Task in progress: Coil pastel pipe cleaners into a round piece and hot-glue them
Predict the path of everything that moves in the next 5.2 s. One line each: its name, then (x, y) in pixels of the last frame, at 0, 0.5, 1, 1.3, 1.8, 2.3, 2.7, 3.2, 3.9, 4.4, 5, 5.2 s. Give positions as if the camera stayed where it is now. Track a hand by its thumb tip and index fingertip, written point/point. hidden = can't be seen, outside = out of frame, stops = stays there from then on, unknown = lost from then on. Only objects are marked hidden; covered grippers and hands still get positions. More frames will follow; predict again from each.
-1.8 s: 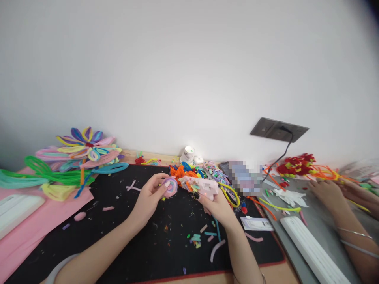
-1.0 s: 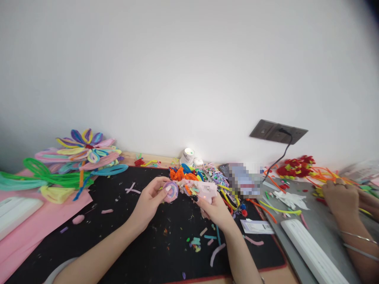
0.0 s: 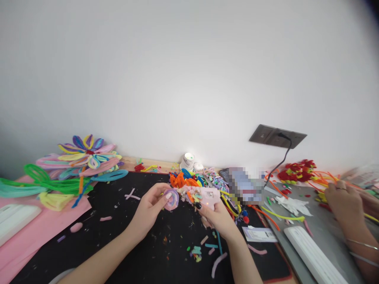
pastel pipe cleaner coil: (171, 199) (170, 198) (169, 196) (168, 195) (167, 193) (167, 193) (169, 196) (171, 199) (168, 194) stops
left hand: (171, 193)/(171, 190) (170, 193)/(170, 189) (169, 191)/(168, 187) (168, 190)/(167, 186) (166, 188)/(164, 184) (166, 189)/(165, 184) (168, 190)/(168, 186) (171, 192)/(171, 190) (168, 189)/(166, 184) stops
right hand: (197, 204)/(198, 202) (198, 205)/(198, 203) (197, 204)/(198, 206) (197, 206)/(198, 206) (195, 209)/(198, 208) (195, 209)/(199, 208) (197, 207)/(197, 205) (197, 204)/(197, 203) (196, 208)/(201, 209) stops

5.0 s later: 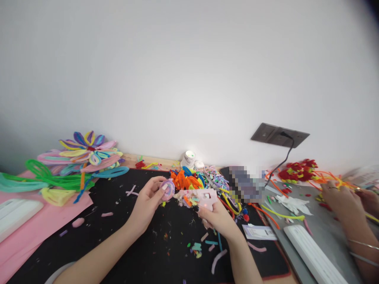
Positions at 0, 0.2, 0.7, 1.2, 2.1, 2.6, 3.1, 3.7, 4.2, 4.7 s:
pastel pipe cleaner coil: (168, 189) (169, 191) (166, 186) (174, 197) (179, 206) (178, 207) (176, 203) (174, 201) (175, 200) (179, 202)
pink hot glue gun: (201, 196) (202, 196) (196, 193) (190, 215) stops
short pink pipe cleaner piece: hidden hidden hidden hidden hidden hidden hidden hidden (209, 177) (200, 192)
left hand: (169, 186)/(166, 181) (169, 186)/(167, 182) (166, 184)/(163, 180) (174, 194)/(173, 189) (179, 202)/(180, 200) (177, 201)/(179, 200) (174, 198)/(176, 196) (173, 195)/(174, 193) (173, 194)/(172, 191) (174, 198)/(173, 195)
right hand: (195, 208)/(196, 205) (196, 207)/(198, 205) (198, 205)/(193, 197) (199, 202)/(193, 190) (189, 209)/(182, 200) (195, 203)/(191, 193) unknown

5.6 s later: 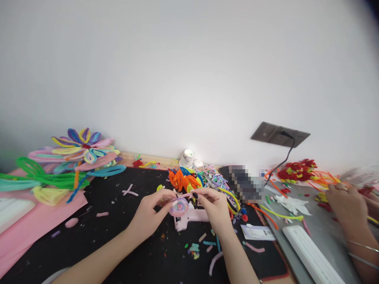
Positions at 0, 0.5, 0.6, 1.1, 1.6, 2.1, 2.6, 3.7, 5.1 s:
short pink pipe cleaner piece: (188, 194) (186, 195) (186, 195) (186, 195) (184, 196) (184, 196) (184, 196) stops
right hand: (195, 195)/(192, 193) (194, 196)/(191, 194) (194, 196)/(191, 194) (195, 196)/(190, 196) (194, 198)/(188, 199) (195, 198)/(188, 199) (195, 198)/(189, 199) (194, 198)/(187, 200) (194, 200)/(185, 200)

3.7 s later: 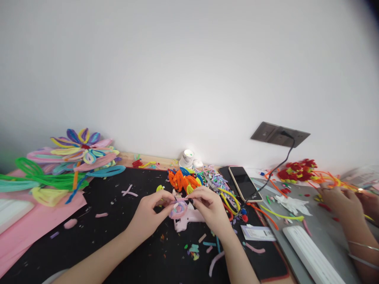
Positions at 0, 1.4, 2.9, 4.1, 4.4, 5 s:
left hand: (173, 204)/(174, 203) (172, 203)/(174, 204) (174, 195)/(170, 196) stops
right hand: (193, 199)/(186, 201) (194, 200)/(185, 200) (192, 203)/(184, 198) (186, 206)/(181, 197) stops

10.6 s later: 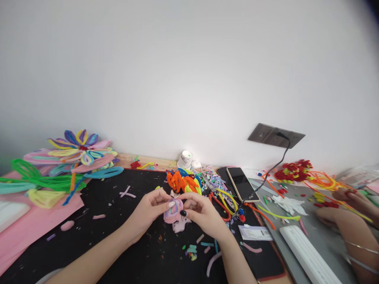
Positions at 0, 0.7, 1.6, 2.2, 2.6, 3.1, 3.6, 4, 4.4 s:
pastel pipe cleaner coil: (174, 210) (173, 210) (173, 210) (173, 211) (173, 211) (173, 211) (173, 211) (173, 205) (175, 201)
left hand: (175, 203)/(170, 202) (175, 202)/(170, 199) (175, 203)/(168, 203) (175, 203)/(168, 203) (175, 203)/(168, 203) (175, 203)/(168, 203) (175, 203)/(169, 204) (173, 198)/(167, 198) (172, 197)/(165, 196)
right hand: (181, 213)/(177, 202) (181, 214)/(177, 202) (182, 214)/(177, 202) (182, 214)/(177, 203) (182, 215)/(177, 203) (182, 214)/(176, 202) (181, 215)/(177, 203) (183, 209)/(178, 197) (184, 204)/(186, 192)

